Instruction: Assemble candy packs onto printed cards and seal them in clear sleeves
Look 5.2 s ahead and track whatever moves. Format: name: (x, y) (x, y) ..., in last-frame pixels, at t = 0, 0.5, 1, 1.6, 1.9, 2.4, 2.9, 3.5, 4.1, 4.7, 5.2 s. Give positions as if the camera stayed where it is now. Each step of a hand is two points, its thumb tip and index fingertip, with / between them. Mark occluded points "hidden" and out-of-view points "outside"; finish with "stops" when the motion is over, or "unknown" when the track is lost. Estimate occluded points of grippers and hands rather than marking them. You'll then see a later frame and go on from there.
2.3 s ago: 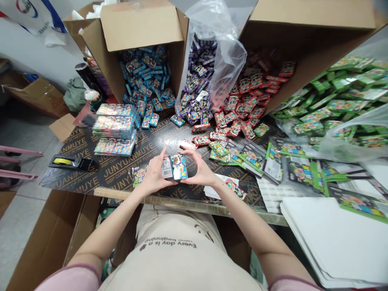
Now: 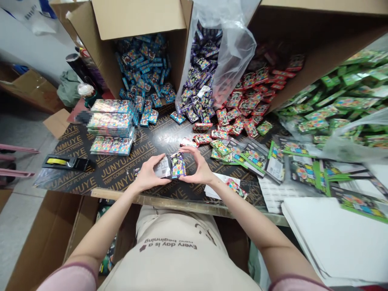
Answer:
clear sleeve with printed card: (155, 170) (157, 170) (150, 173) (150, 174) (158, 171) (159, 175) (156, 175) (160, 173) (162, 175) (163, 177) (165, 182)
red candy pack: (188, 144) (188, 144) (185, 156) (180, 173) (179, 168) (180, 171) (179, 172) (178, 174) (180, 174) hidden hidden
green candy pack: (219, 146) (219, 146) (219, 146) (219, 146) (219, 146) (211, 150) (183, 179) (189, 177) (192, 174) (189, 181) hidden
red candy pack: (202, 139) (202, 139) (196, 142) (190, 145) stops
left hand: (169, 180)/(167, 155) (172, 179)/(170, 155) (166, 176)/(167, 158) (169, 181)/(169, 152) (174, 181)/(172, 151) (182, 179)/(180, 158) (182, 169)/(177, 157) (167, 184)/(170, 154) (168, 188)/(170, 154) (168, 188)/(173, 157) (169, 192)/(173, 160)
right hand: (179, 178)/(181, 149) (180, 171)/(177, 159) unknown

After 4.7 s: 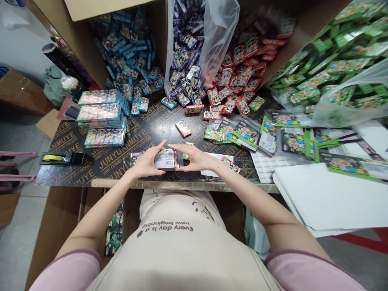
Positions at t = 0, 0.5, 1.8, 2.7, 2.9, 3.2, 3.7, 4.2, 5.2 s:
clear sleeve with printed card: (158, 160) (159, 164) (180, 155) (182, 163) (183, 164) (186, 166) (186, 167) (184, 166) (181, 167)
left hand: (164, 170)/(165, 139) (165, 174)/(165, 142) (171, 136)/(175, 137) (181, 142)/(178, 140) (182, 143)/(178, 143) (182, 147)/(179, 150) (185, 151)/(188, 151) (183, 150)/(188, 149) (183, 150)/(179, 154)
right hand: (178, 169)/(168, 145) (176, 171)/(171, 150) (187, 126)/(191, 120) (189, 141)/(190, 140) (190, 142)/(191, 142) (192, 145)/(190, 146) (221, 151)/(221, 152) (223, 153)/(222, 155) (180, 147)/(183, 133)

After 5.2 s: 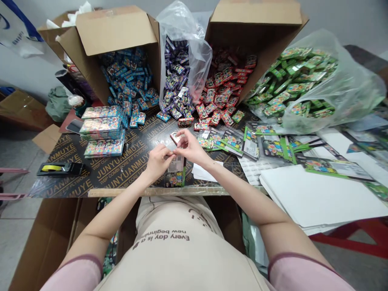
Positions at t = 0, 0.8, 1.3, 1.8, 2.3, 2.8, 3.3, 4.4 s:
clear sleeve with printed card: (175, 170) (176, 153) (172, 176) (175, 167) (178, 169) (183, 171) (183, 170) (175, 170)
left hand: (176, 154)/(172, 158) (161, 161)/(155, 149) (170, 148)/(167, 149) (169, 152)/(169, 149) (173, 158)/(172, 159) (177, 164)/(180, 166) (177, 163)/(181, 163) (174, 160)/(175, 161)
right hand: (173, 151)/(176, 140) (186, 146)/(188, 139) (178, 145)/(178, 146) (177, 148)/(178, 148) (182, 155)/(182, 157) (222, 158)/(219, 157) (221, 163)/(218, 166) (178, 152)/(183, 154)

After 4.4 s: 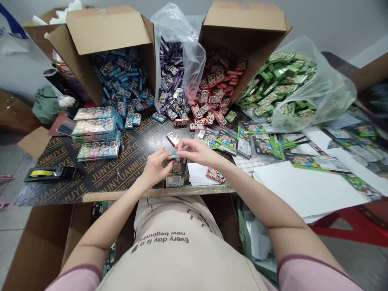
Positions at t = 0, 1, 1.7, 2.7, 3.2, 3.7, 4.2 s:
clear sleeve with printed card: (175, 171) (108, 149) (98, 147) stops
clear sleeve with printed card: hidden (224, 139) (231, 140) (223, 112) (162, 160) (164, 171) (166, 170)
left hand: (173, 160)/(174, 161) (121, 156)/(125, 148) (138, 160)/(141, 152) (153, 155)/(152, 146) (161, 159)/(174, 156) (167, 171)/(173, 164) (162, 168)/(168, 166)
right hand: (177, 152)/(182, 154) (180, 147)/(180, 142) (224, 144)/(228, 127) (232, 102)/(234, 106) (175, 145)/(185, 135) (171, 168)/(165, 152) (168, 156)/(167, 155)

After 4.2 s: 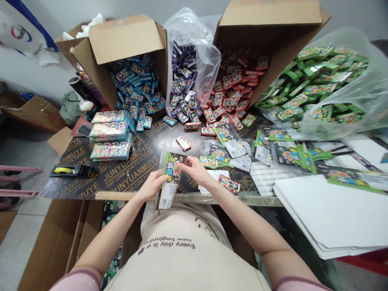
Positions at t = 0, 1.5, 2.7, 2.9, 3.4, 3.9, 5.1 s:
clear sleeve with printed card: (170, 179) (175, 174) (175, 175) (176, 178) (177, 180) (156, 156) (143, 155)
blue candy pack: (170, 120) (170, 120) (170, 120) (170, 120) (170, 120) (170, 120) (173, 139)
left hand: (169, 175)/(175, 172) (173, 164)/(174, 159) (172, 162)/(172, 158) (175, 170)/(177, 168) (174, 171)/(175, 171) (136, 156)/(135, 155) (165, 168)/(159, 145)
right hand: (176, 163)/(174, 161) (181, 163)/(182, 156) (186, 158)/(182, 156) (185, 167)/(183, 163) (185, 168)/(181, 167) (168, 132)/(170, 122) (171, 149)/(170, 129)

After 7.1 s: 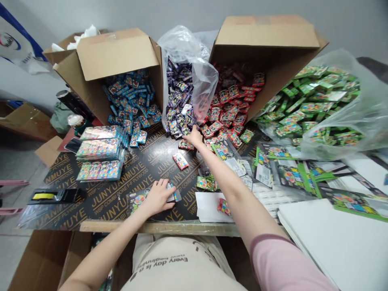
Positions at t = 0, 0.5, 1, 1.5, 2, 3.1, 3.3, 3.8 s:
clear sleeve with printed card: (153, 198) (147, 199) (149, 197) (154, 194) (145, 194) (149, 196) (147, 192) (150, 197)
purple candy pack: (187, 130) (169, 184) (184, 177) (184, 180) (185, 176) (175, 197) (170, 190) hidden
left hand: (172, 204)/(176, 188) (166, 172)/(167, 177) (166, 203)/(162, 179) (164, 204)/(158, 180) (159, 202)/(156, 179) (159, 207)/(161, 182) (158, 203)/(158, 178) (160, 208)/(161, 185)
right hand: (185, 135)/(191, 127) (175, 176)/(169, 165) (180, 186)/(182, 167) (172, 192)/(169, 194) (179, 186)/(184, 168) (177, 209)/(170, 186) (173, 207)/(174, 179) (183, 169)/(172, 155)

